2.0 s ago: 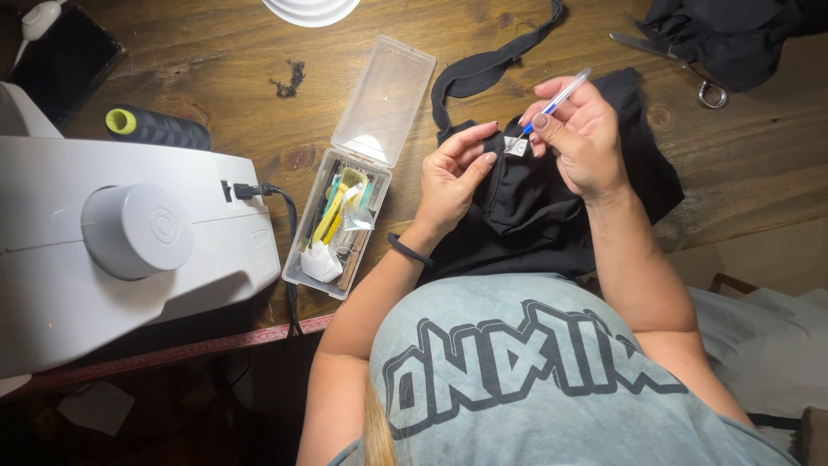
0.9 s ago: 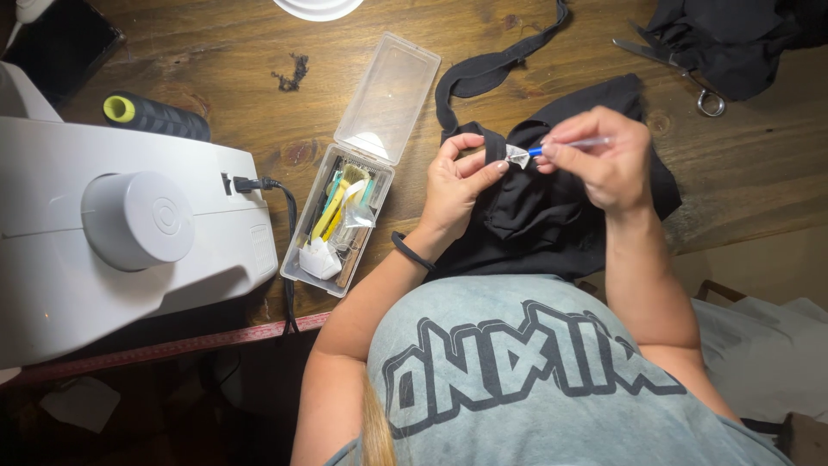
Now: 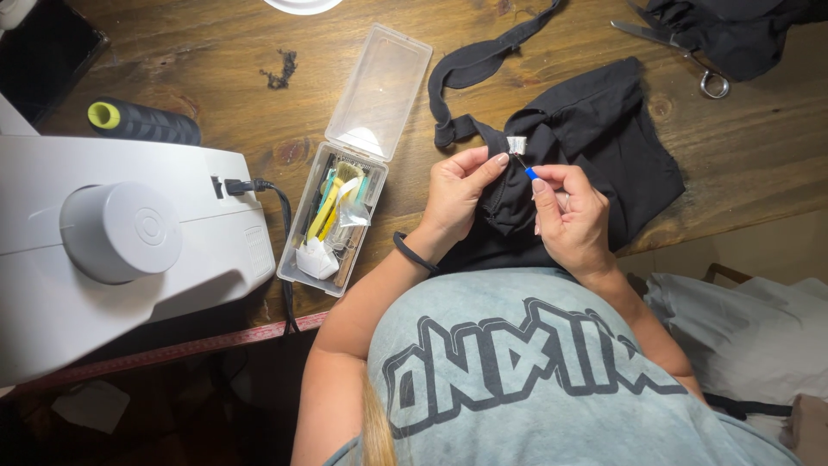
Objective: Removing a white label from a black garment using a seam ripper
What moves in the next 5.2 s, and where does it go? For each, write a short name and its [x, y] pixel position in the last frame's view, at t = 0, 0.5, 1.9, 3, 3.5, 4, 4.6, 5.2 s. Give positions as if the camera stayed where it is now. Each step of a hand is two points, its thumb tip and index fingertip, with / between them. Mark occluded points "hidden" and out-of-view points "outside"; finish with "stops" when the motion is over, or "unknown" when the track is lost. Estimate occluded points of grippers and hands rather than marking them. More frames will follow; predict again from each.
blue seam ripper with clear handle: [534, 177] [534, 176] [552, 157] [536, 153] [550, 143] [528, 171] [531, 175] [523, 166]
left hand: [507, 155]/[505, 146] [508, 155]/[505, 147] [509, 169]/[515, 175] [495, 157]/[502, 154] [489, 154]/[495, 152] [495, 153]/[497, 154] [491, 152]/[494, 153] [499, 157]/[502, 159]
right hand: [542, 181]/[537, 174] [541, 182]/[538, 175] [530, 154]/[530, 154] [513, 149]/[509, 151] [530, 142]/[523, 145] [536, 173]/[535, 176] [540, 172]/[533, 184] [529, 163]/[516, 172]

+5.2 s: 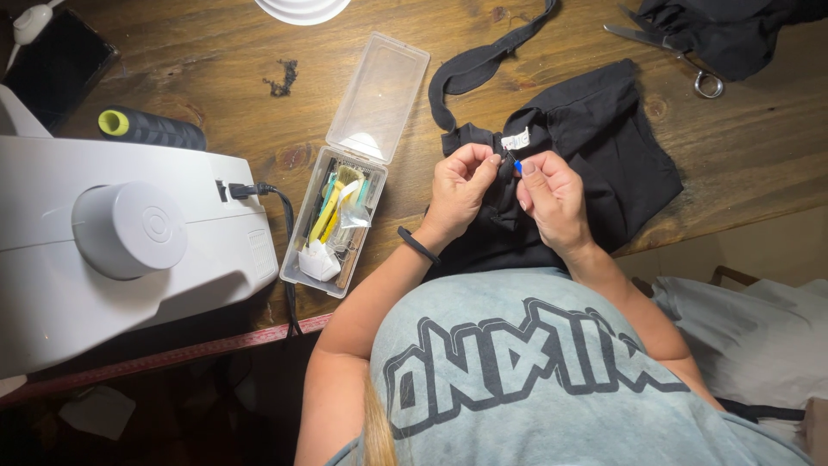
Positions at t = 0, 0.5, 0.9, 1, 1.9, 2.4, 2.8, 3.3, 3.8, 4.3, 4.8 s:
blue seam ripper with clear handle: [520, 167] [517, 169] [515, 163] [515, 164] [508, 172] [500, 166] [498, 171] [508, 143] [533, 165] [539, 135] [504, 114]
black garment with white label: [563, 166] [559, 170] [562, 169] [562, 168] [562, 168] [558, 168] [557, 168] [562, 166] [562, 162] [544, 172] [543, 171]
left hand: [497, 158]/[500, 160] [489, 151]/[491, 154] [500, 154]/[492, 145] [499, 155]/[492, 145] [487, 152]/[480, 143] [481, 154]/[474, 152] [479, 149]/[486, 154] [483, 158]/[487, 164] [503, 168]/[475, 118] [479, 161]/[479, 117] [470, 149]/[454, 97]
right hand: [526, 163]/[514, 173] [528, 158]/[510, 171] [523, 161]/[514, 164] [527, 159]/[512, 167] [517, 170]/[513, 167] [509, 168]/[507, 164] [506, 175]/[499, 170] [520, 148]/[511, 144] [539, 171]/[529, 153] [555, 115]/[544, 105] [513, 92]/[503, 90]

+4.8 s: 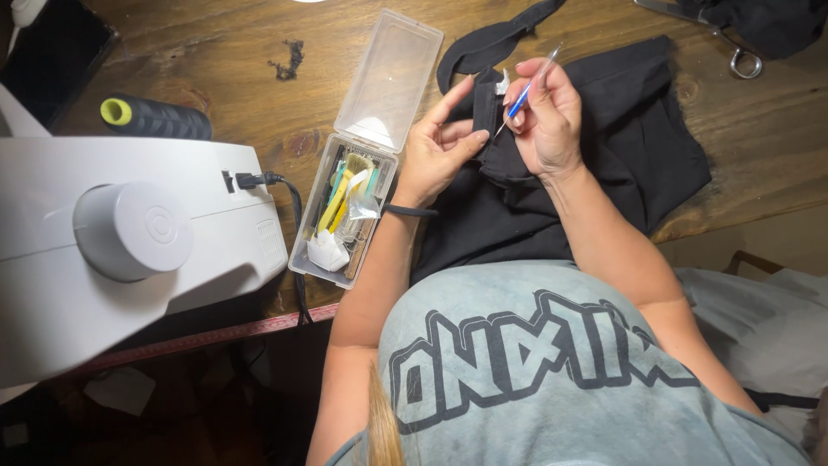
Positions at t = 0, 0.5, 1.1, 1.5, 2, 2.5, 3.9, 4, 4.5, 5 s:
blue seam ripper with clear handle: [523, 98] [520, 97] [518, 100] [521, 97] [513, 99] [523, 102] [512, 111] [510, 112] [504, 117] [504, 119]
left hand: [485, 137]/[469, 80] [475, 130]/[486, 117] [479, 127]/[478, 125] [483, 130]/[485, 155] [481, 133]/[485, 147] [479, 130]/[483, 151] [482, 127]/[471, 163] [484, 130]/[467, 162] [486, 132]/[473, 166] [487, 132]/[481, 160]
right hand: [533, 75]/[522, 73] [533, 75]/[521, 72] [527, 80]/[514, 76] [532, 68]/[512, 56] [524, 72]/[506, 56] [532, 71]/[536, 84] [511, 82]/[530, 95] [509, 84]/[531, 94] [502, 91]/[521, 101] [501, 98]/[519, 106]

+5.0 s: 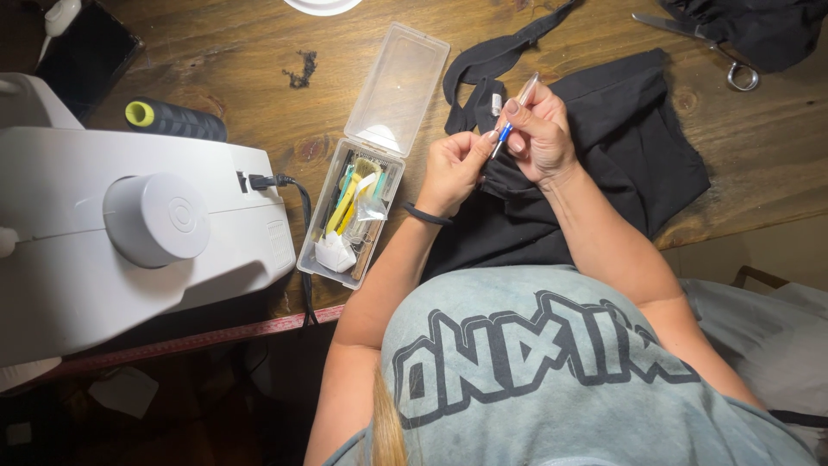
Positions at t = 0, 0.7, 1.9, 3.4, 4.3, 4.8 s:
left hand: [494, 136]/[488, 163] [498, 139]/[474, 173] [493, 141]/[490, 173] [503, 148]/[500, 174] [492, 143]/[491, 171] [495, 143]/[491, 172]
right hand: [507, 103]/[525, 111] [509, 111]/[516, 114] [518, 91]/[524, 107] [506, 111]/[520, 121] [528, 88]/[529, 107] [528, 89]/[527, 107]

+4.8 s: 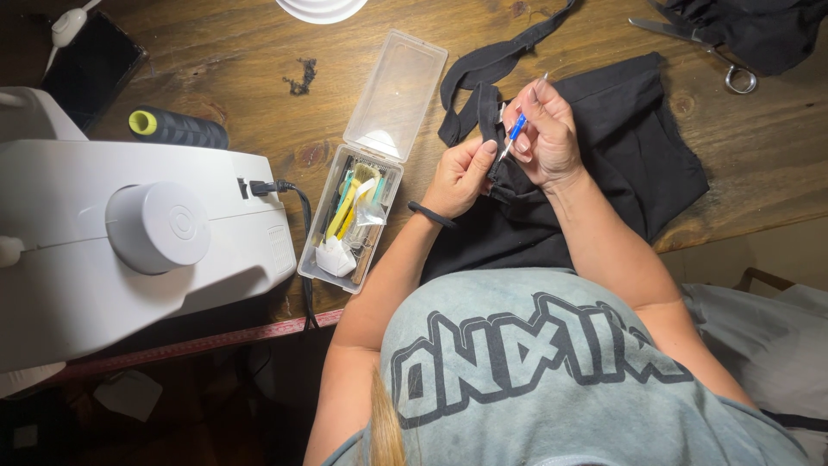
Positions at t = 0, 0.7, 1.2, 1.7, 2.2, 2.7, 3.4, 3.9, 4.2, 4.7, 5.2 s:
blue seam ripper with clear handle: [520, 123] [511, 132] [515, 127] [516, 127] [505, 135] [511, 132] [518, 137] [564, 172] [560, 207] [560, 191] [555, 198]
black garment with white label: [565, 168] [565, 168] [565, 169] [565, 168] [566, 166] [564, 166] [565, 167] [577, 162] [585, 160] stops
left hand: [492, 146]/[488, 174] [490, 142]/[489, 168] [486, 139]/[482, 171] [487, 140]/[486, 171] [486, 139]/[494, 159] [490, 143]/[494, 174] [490, 146]/[493, 175] [522, 172]/[524, 171] [527, 173]/[529, 181] [529, 175]/[533, 175] [530, 175]/[529, 181]
right hand: [524, 92]/[524, 110] [512, 108]/[519, 119] [522, 98]/[527, 114] [524, 97]/[528, 115] [510, 106]/[514, 121] [516, 102]/[517, 117] [520, 112]/[529, 123] [566, 186]/[574, 175] [552, 209]/[564, 204] [568, 191]/[560, 185] [555, 202]/[557, 196]

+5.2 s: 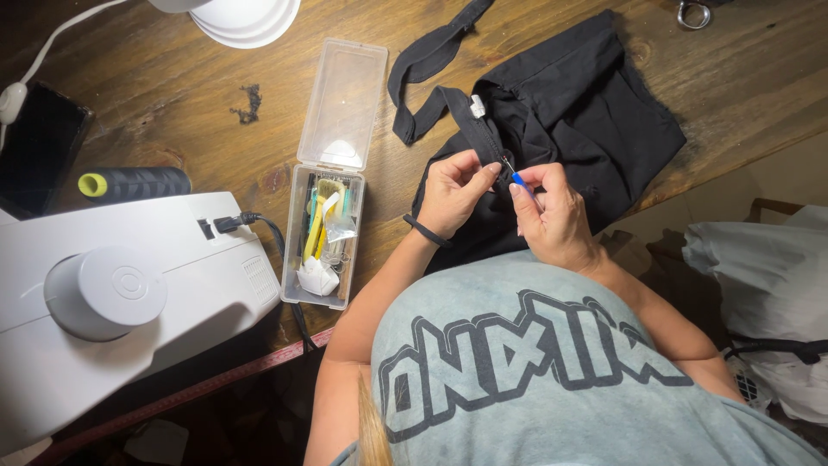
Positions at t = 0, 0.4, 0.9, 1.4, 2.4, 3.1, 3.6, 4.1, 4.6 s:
blue seam ripper with clear handle: [521, 184] [519, 183] [515, 173] [507, 172] stops
left hand: [493, 165]/[494, 171] [498, 164]/[499, 164] [502, 171]/[497, 161] [503, 161]/[503, 161] [485, 152]/[490, 144] [492, 156]/[493, 146] [493, 158]/[496, 149] [496, 158]/[497, 159] [491, 153]/[494, 160]
right hand: [522, 188]/[524, 181] [518, 187]/[524, 179] [522, 178]/[520, 173] [513, 180]/[510, 180] [507, 175]/[510, 175] [509, 175]/[511, 174] stops

